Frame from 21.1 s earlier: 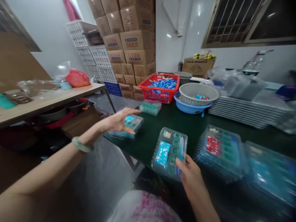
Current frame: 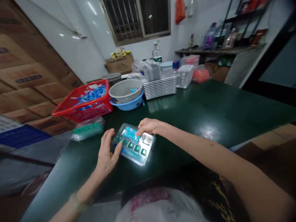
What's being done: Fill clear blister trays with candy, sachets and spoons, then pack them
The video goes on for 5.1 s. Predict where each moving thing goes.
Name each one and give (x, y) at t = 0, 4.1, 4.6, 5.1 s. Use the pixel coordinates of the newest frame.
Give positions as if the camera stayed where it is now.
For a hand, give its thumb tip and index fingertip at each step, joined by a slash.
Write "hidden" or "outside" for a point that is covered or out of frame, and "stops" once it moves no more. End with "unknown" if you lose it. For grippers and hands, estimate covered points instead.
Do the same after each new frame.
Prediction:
short stack of filled blister trays: (134, 144) hidden hidden (144, 144)

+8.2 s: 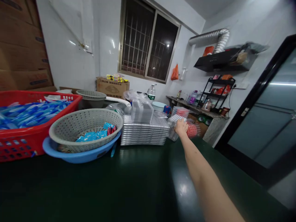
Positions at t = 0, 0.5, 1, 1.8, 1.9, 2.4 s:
large stack of empty clear trays: (175, 127) (174, 131) (177, 140) (180, 135) (180, 134) (185, 136)
small stack of empty clear trays: hidden hidden hidden (195, 177) (201, 194) (196, 212)
right hand: (176, 126)/(178, 122) (181, 133)/(180, 127) (188, 146)/(182, 133) (210, 191)/(199, 181) (218, 214)/(206, 201) outside

